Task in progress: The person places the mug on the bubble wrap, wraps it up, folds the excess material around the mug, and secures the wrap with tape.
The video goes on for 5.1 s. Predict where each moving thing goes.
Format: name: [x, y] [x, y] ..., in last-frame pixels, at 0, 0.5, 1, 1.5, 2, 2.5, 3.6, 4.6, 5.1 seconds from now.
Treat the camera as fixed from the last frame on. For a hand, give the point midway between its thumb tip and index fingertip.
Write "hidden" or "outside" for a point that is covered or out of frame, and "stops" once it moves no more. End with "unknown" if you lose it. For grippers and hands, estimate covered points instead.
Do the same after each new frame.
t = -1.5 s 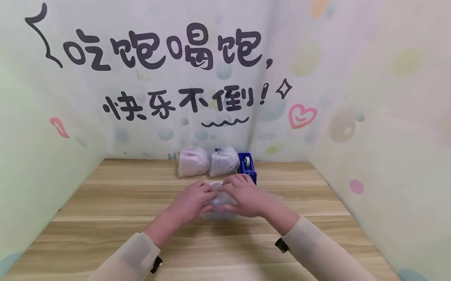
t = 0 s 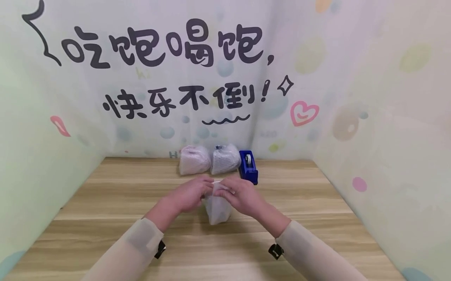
left hand: [208, 194] [210, 196] [212, 188] [214, 197] [218, 202] stops
right hand: [215, 194] [213, 193] [216, 188] [219, 203] [219, 202] [220, 201] [253, 169] [249, 165] [250, 171]

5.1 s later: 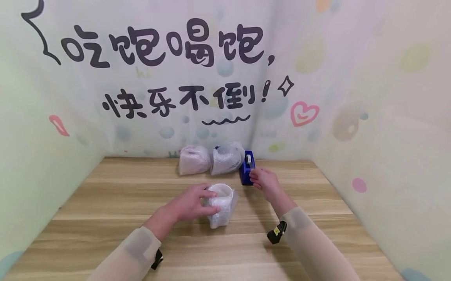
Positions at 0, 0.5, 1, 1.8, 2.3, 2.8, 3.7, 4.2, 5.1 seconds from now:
strip of clear tape: [250, 168] [250, 172] [252, 189] [251, 182] [251, 177] [249, 180] [233, 171] [215, 174] [215, 182]
right hand: [250, 171] [254, 178] [251, 194] unknown

